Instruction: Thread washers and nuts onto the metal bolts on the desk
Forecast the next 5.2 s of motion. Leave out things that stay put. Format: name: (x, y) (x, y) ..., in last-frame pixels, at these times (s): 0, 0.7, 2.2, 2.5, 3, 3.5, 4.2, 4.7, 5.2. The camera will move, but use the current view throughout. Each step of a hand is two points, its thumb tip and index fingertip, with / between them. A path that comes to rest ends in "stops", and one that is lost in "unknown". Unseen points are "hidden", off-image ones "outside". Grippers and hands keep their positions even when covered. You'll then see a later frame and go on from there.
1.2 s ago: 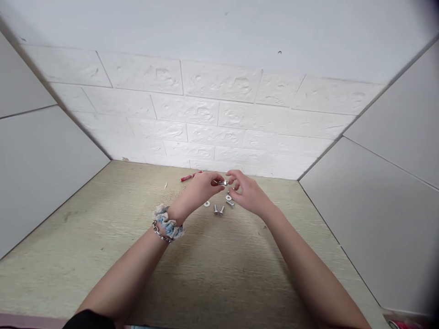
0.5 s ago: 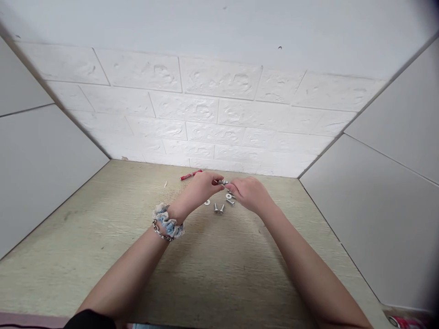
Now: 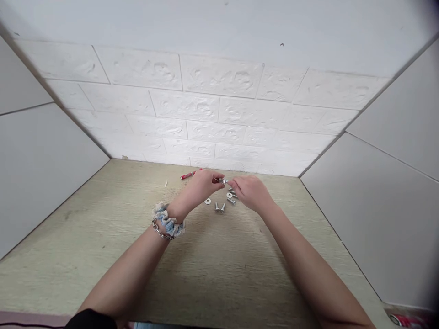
silver bolt with washer and nut: (224, 181) (225, 180) (232, 187) (234, 190) (235, 181) (234, 182) (233, 186) stops
left hand: (223, 185)/(222, 191) (227, 186)/(232, 183) (234, 187)/(237, 187) (236, 192)/(240, 194) (234, 185)/(236, 184) (228, 184)/(232, 185) (230, 186)/(234, 188) stops
right hand: (229, 183)/(233, 189) (228, 184)/(225, 181) (232, 175)/(233, 191) (232, 171)/(232, 186) (238, 170)/(237, 174) (237, 186)/(231, 180) (230, 178)/(243, 193) (232, 191)/(239, 193) (234, 181)/(232, 187)

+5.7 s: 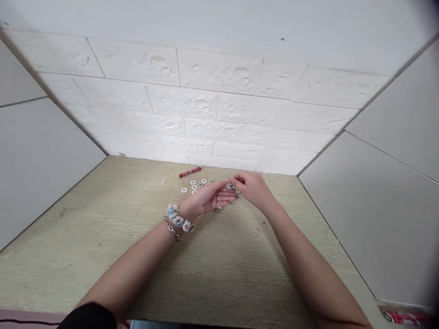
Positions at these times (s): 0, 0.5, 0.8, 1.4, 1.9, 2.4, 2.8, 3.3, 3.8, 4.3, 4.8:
silver bolt with washer and nut: (230, 187) (228, 191) (227, 188) (224, 182) (222, 180) (228, 178) (226, 177) (226, 179) (226, 179) hidden hidden
left hand: (229, 182)/(235, 191) (227, 182)/(232, 194) (228, 182)/(231, 194) (222, 176)/(227, 186) (222, 175)/(227, 185) (227, 177)/(231, 178) (226, 173)/(226, 178) (225, 176)/(226, 179) (226, 177)/(228, 181) (229, 178)/(233, 174) (227, 186)/(230, 174)
right hand: (229, 180)/(234, 187) (225, 185)/(230, 188) (221, 187)/(217, 184) (233, 171)/(221, 178) (233, 170)/(221, 178) (228, 181)/(224, 180) (229, 179)/(224, 177) (227, 182)/(223, 178) (226, 183)/(224, 183) (226, 178)/(223, 179) (223, 179)/(220, 182)

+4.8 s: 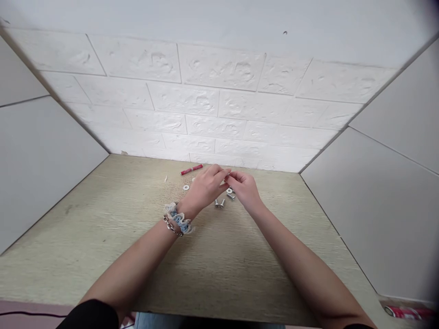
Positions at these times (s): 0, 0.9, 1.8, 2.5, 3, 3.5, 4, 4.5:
silver bolt with washer and nut: hidden (231, 173) (234, 175) (274, 185) (276, 193) stops
silver hex bolt: (217, 203) (217, 203) (217, 203) (217, 203) (217, 200) (199, 162) (191, 162) (196, 170)
left hand: (229, 183)/(231, 171) (233, 179)/(234, 164) (235, 184)/(235, 166) (210, 200)/(210, 196) (216, 205)/(217, 204) (198, 163)/(202, 162) (191, 159)/(191, 155) (199, 168)/(198, 160)
right hand: (225, 176)/(222, 179) (232, 169)/(227, 171) (231, 176)/(226, 174) (276, 196)/(273, 184) (274, 191)/(273, 193) (222, 189)/(221, 189) (210, 201)/(211, 201) (212, 205)/(212, 203)

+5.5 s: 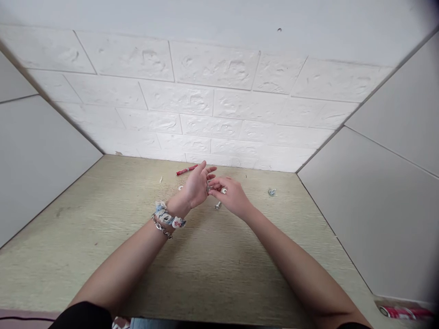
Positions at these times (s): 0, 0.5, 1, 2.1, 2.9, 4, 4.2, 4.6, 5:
silver hex bolt: (208, 186) (213, 183) (218, 181) (225, 179) (222, 174) (227, 179) (227, 179) (223, 180) hidden
left hand: (205, 162)/(217, 169) (211, 170)/(220, 174) (219, 178)/(223, 172) (225, 182)/(228, 181) (223, 178)/(226, 177) (227, 178)/(230, 181) (229, 183)/(228, 182) (227, 183)/(226, 180) (195, 155)/(194, 155)
right hand: (211, 191)/(208, 187) (214, 189)/(208, 189) (218, 185)/(216, 177) (225, 178)/(221, 172) (238, 162)/(231, 167) (228, 172)/(227, 175) (228, 171)/(226, 175) (226, 172)/(225, 177) (208, 191)/(202, 186)

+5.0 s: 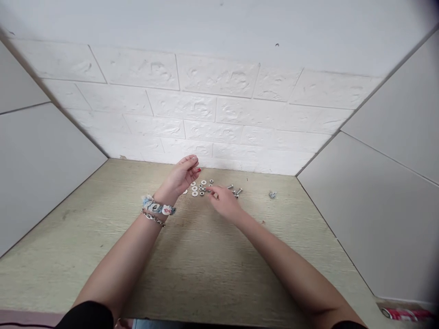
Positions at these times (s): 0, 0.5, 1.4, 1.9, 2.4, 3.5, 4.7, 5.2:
silver hex bolt: hidden hidden (224, 180) (227, 178) (226, 179) (230, 182) (230, 172) (230, 174)
flat silver washer: hidden hidden (225, 181) (223, 179) (222, 180) (226, 183) (233, 172) (229, 173)
silver hex nut: (209, 191) (206, 201) (229, 179) (232, 177) (232, 177) (236, 181) (236, 173) (234, 174)
left hand: (199, 159)/(198, 159) (203, 163)/(204, 160) (219, 183)/(222, 178) (222, 181)/(225, 177) (221, 182)/(225, 178) (224, 185)/(229, 182) (223, 173)/(227, 167) (226, 170)/(230, 167)
right hand: (211, 194)/(205, 189) (203, 204)/(206, 203) (230, 181)/(225, 174) (232, 180)/(228, 172) (231, 180)/(226, 174) (243, 166)/(229, 179) (237, 177)/(234, 171) (232, 177)/(229, 177)

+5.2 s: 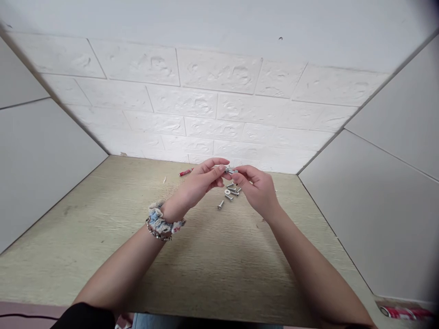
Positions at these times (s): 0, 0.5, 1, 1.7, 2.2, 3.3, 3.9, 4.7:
silver hex bolt: (230, 171) (228, 172) (236, 177) (240, 179) (238, 178) (236, 183) stops
flat silver washer: (229, 170) (228, 172) (235, 177) (238, 181) (237, 178) (236, 183) stops
silver hex nut: (234, 172) (233, 173) (239, 175) (244, 174) (241, 176) (238, 183) stops
left hand: (226, 167)/(230, 165) (225, 170)/(231, 167) (232, 178)/(239, 183) (235, 183)/(240, 185) (236, 180)/(242, 183) (232, 178)/(237, 186) (229, 175)/(236, 185) (229, 178)/(238, 186)
right hand: (232, 174)/(229, 175) (233, 174)/(231, 176) (240, 168)/(243, 180) (245, 164)/(250, 189) (242, 171)/(241, 178) (231, 188)/(224, 179) (232, 184)/(225, 178) (232, 185)/(227, 182)

